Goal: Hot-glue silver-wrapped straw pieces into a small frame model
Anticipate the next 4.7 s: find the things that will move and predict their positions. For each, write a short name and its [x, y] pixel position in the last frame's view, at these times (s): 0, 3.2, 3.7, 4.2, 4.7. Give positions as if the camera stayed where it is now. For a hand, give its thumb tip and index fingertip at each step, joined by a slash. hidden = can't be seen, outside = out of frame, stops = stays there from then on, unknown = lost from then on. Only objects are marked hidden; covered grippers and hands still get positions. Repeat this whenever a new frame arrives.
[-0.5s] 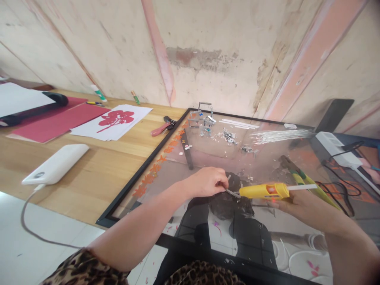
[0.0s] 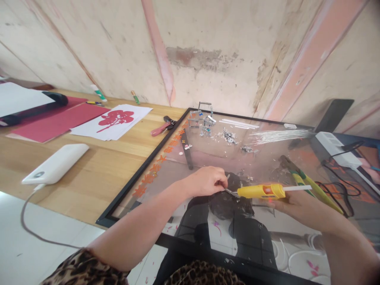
yellow hot glue gun: [269, 192] [311, 170] [312, 174] stops
right hand: [268, 204]/[260, 198] [306, 173]/[315, 168] [243, 196]/[244, 197] [242, 195]/[242, 198] [241, 196]/[240, 199]

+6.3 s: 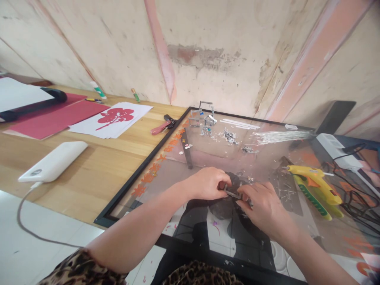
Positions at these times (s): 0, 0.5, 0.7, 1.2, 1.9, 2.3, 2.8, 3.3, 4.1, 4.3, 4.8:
left hand: [227, 195]/[230, 190] [215, 177]/[216, 178] [216, 171]/[215, 173] [219, 171]/[216, 173] [219, 171]/[215, 173] [219, 172]/[216, 173] [219, 171]/[216, 173] [219, 171]/[216, 172] [218, 167]/[218, 169] [220, 165]/[221, 168] [242, 177]/[244, 181]
right hand: [243, 199]/[241, 196] [264, 192]/[264, 196] [262, 189]/[265, 194] [264, 180]/[271, 191] [255, 187]/[248, 184] [250, 189]/[241, 184] [251, 188]/[242, 182] [263, 179]/[256, 175] [264, 178]/[260, 176] [255, 181]/[253, 180] [256, 180]/[254, 180]

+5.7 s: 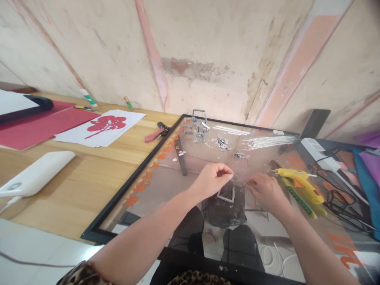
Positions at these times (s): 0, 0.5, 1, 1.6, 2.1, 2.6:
left hand: [232, 175]/[233, 177] [246, 189]/[244, 182] [246, 187]/[243, 185] [247, 187]/[243, 187] [242, 179]/[237, 179] [245, 184]/[240, 182]
right hand: [250, 185]/[249, 185] [249, 183]/[250, 185] [249, 187]/[249, 186] [258, 182]/[254, 184] [250, 186]/[250, 188] [245, 188]/[245, 193]

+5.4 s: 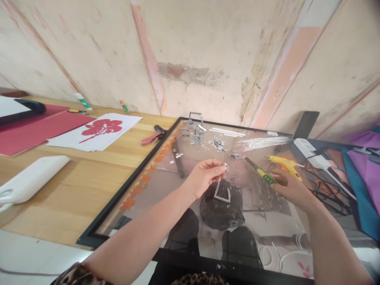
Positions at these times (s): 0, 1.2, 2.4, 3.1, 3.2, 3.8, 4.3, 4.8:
green and yellow pliers: [265, 175] [256, 177] [270, 179] [252, 180] [252, 179] [249, 179] stops
short silver straw piece: [226, 166] [219, 160] [216, 154] [219, 157] stops
left hand: [225, 168]/[224, 168] [220, 162]/[218, 163] [216, 158]/[214, 157] stops
right hand: [271, 184]/[270, 171] [255, 188]/[250, 179] [272, 191]/[256, 173] [265, 193]/[256, 169] [265, 192]/[255, 169] [263, 192]/[253, 172] [264, 191]/[253, 170] [261, 193]/[250, 173]

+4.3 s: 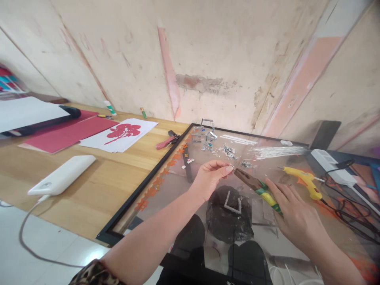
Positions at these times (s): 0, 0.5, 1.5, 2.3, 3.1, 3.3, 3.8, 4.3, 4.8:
left hand: [231, 169]/[228, 168] [231, 169]/[228, 168] [235, 172]/[233, 170] [230, 167]/[232, 163] [233, 173]/[232, 172] [235, 175]/[232, 174] [232, 169]/[232, 169] [230, 167]/[228, 167] [236, 174]/[234, 171]
right hand: [279, 206]/[267, 182] [275, 207]/[263, 185] [284, 203]/[272, 179] [275, 202]/[267, 183] [282, 203]/[269, 180] [282, 204]/[268, 182] [273, 202]/[265, 184] [269, 204]/[259, 184] [282, 202]/[270, 179]

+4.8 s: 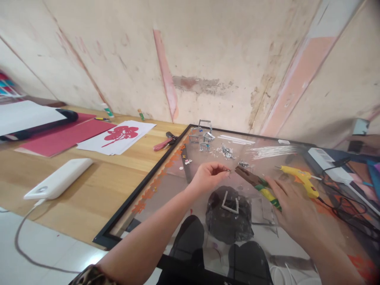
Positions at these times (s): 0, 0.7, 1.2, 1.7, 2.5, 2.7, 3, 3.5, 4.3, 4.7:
green and yellow pliers: [263, 188] [260, 190] [257, 187] [255, 189] [261, 188] stops
left hand: [232, 174]/[230, 171] [231, 175]/[231, 172] [228, 169]/[227, 169] [227, 169]/[226, 169] [232, 175]/[231, 175] [231, 177]/[232, 176] [232, 179]/[231, 178] [232, 177]/[231, 177] [228, 178]/[226, 181] [228, 179]/[226, 180]
right hand: [279, 201]/[267, 179] [279, 202]/[266, 183] [273, 201]/[264, 181] [270, 203]/[261, 185] [277, 203]/[265, 182] [278, 203]/[266, 182] [276, 204]/[264, 185] [272, 202]/[263, 184] [281, 201]/[267, 180] [284, 201]/[269, 179]

